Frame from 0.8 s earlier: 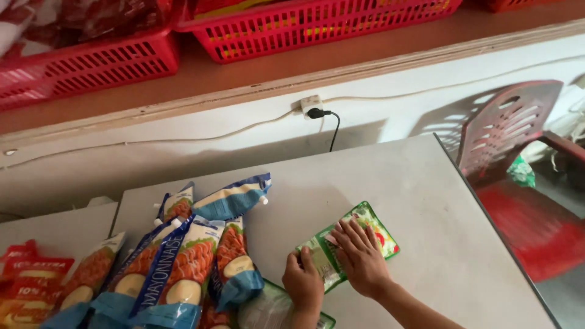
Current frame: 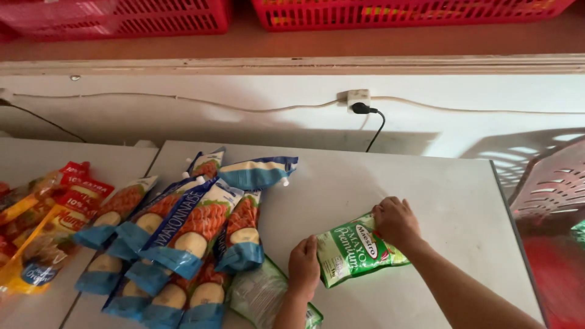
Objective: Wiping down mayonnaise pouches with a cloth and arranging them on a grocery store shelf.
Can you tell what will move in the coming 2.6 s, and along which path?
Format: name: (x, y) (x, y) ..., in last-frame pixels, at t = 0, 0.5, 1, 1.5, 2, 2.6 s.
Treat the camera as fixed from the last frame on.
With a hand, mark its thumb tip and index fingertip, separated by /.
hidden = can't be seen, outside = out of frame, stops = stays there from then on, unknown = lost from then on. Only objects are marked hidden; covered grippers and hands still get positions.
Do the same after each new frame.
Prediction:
green Maestro mayo pouch: (360, 249) (363, 246) (355, 240) (368, 240) (364, 226) (357, 227)
pink cloth: (391, 208) (385, 209) (391, 209) hidden hidden (406, 260)
left hand: (312, 237)/(322, 244) (309, 235)/(320, 244) (313, 232)/(321, 242) (317, 231)/(323, 244) (318, 231)/(324, 245) (344, 273)/(327, 253)
right hand: (372, 224)/(369, 212) (378, 207)/(382, 209) (377, 219)/(382, 212) (350, 275)/(346, 270) (366, 255)/(365, 245) (409, 226)/(409, 225)

